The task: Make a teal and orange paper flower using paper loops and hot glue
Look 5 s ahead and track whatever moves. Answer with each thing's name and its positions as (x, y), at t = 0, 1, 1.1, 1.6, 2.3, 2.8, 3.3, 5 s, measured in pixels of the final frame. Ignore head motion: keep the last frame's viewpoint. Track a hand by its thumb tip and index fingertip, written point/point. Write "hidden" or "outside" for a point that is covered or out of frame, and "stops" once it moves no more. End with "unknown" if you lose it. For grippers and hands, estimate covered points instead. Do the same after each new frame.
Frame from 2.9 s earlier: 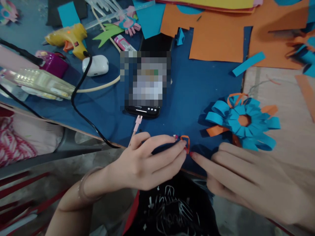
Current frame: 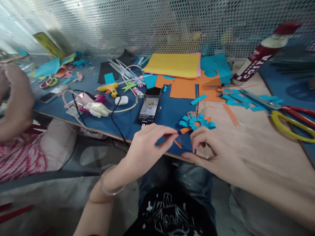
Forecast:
small orange paper loop: (178, 142) (189, 153) (188, 151) (184, 158) (198, 130) (202, 134) (198, 132) (172, 134)
left hand: (175, 135)/(177, 135) (186, 146)/(188, 145) (184, 145)/(187, 144) (179, 151)/(183, 151) (194, 125)/(196, 125) (199, 133)/(195, 133) (195, 128)/(189, 129) (172, 131)/(170, 132)
right hand: (185, 151)/(195, 150) (194, 163)/(199, 147) (196, 161)/(206, 151) (207, 164)/(220, 173) (211, 134)/(202, 133) (213, 134)/(205, 139) (210, 136)/(204, 141) unknown

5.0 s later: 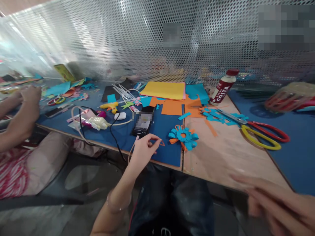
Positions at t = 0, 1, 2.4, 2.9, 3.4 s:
small orange paper loop: (161, 143) hidden (156, 146) stops
left hand: (161, 139)/(160, 141) (177, 153)/(182, 155) (96, 161)/(98, 167) (89, 134)/(92, 132) (123, 98)/(118, 103)

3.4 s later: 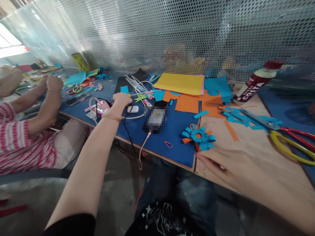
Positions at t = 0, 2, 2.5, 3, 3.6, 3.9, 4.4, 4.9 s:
small orange paper loop: (169, 145) (169, 145) (171, 139) (178, 136) (188, 145) (187, 147) (173, 130) (175, 130)
yellow hot glue gun: (127, 98) hidden hidden hidden (217, 140) (210, 140) (219, 153) (220, 167)
left hand: (137, 91)/(132, 96) (163, 143)/(166, 141) (166, 142)/(168, 139) (180, 139)/(176, 143) (181, 146)/(180, 147) (186, 147)/(184, 146) (172, 128)/(170, 130) (172, 129)/(170, 128)

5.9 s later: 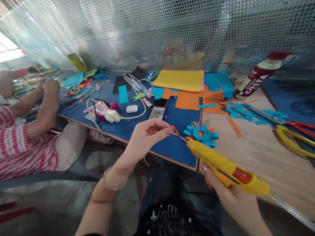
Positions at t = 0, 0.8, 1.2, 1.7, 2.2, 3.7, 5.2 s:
small orange paper loop: (174, 130) (172, 132) (166, 133) (83, 142) (115, 142) (188, 137) (183, 138)
yellow hot glue gun: (224, 168) (218, 167) (208, 161) (153, 105) (114, 100) (116, 98) (116, 98)
teal and orange paper flower: (200, 134) (200, 134) (200, 134) (200, 134) (200, 134) (200, 145) (188, 141)
left hand: (172, 130)/(170, 129) (171, 130)/(169, 131) (162, 128)/(161, 131) (76, 138)/(83, 140) (111, 142)/(111, 144) (189, 136)/(185, 138) (183, 137)/(181, 140)
right hand: (207, 169)/(207, 178) (203, 170)/(200, 164) (197, 166)/(194, 171) (142, 112)/(146, 119) (114, 84)/(127, 95) (201, 138)/(201, 133) (196, 146)/(192, 143)

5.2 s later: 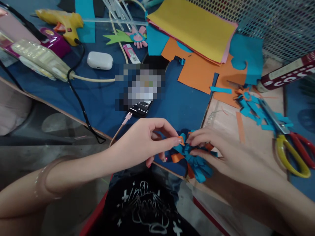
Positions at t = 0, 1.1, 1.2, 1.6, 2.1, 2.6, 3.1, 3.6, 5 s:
small orange paper loop: (181, 140) (185, 144) (185, 144) (186, 144) (186, 145) (184, 144) (184, 143) (184, 145) (181, 147)
teal and orange paper flower: (193, 155) (192, 152) (193, 152) (195, 152) (196, 153) (198, 154) (199, 152) (198, 153) (196, 152)
left hand: (184, 141)/(177, 143) (187, 146)/(183, 148) (187, 146)/(184, 148) (188, 147)/(184, 148) (187, 148)/(185, 148) (186, 150)/(183, 148) (183, 147)/(179, 148) (185, 148)/(180, 148) (171, 156)/(181, 150)
right hand: (193, 150)/(190, 146) (195, 147)/(189, 144) (195, 147)/(190, 144) (194, 147)/(191, 144) (194, 147)/(191, 146) (195, 148)/(191, 145) (212, 163)/(200, 159) unknown

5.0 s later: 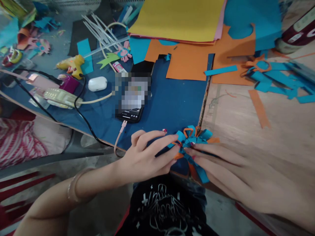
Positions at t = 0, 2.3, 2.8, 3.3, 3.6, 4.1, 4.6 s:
small orange paper loop: (178, 145) (179, 137) (180, 136) (181, 136) (181, 136) (180, 136) (180, 139)
left hand: (169, 156)/(178, 148) (171, 152)/(179, 139) (171, 153)/(180, 137) (170, 153)/(180, 138) (171, 153)/(179, 139) (171, 154)/(179, 139) (175, 154)/(183, 135)
right hand: (213, 171)/(191, 162) (213, 167)/(188, 158) (212, 163)/(188, 152) (210, 166)/(189, 155) (205, 163)/(185, 153) (214, 153)/(197, 147) (245, 139)/(223, 130)

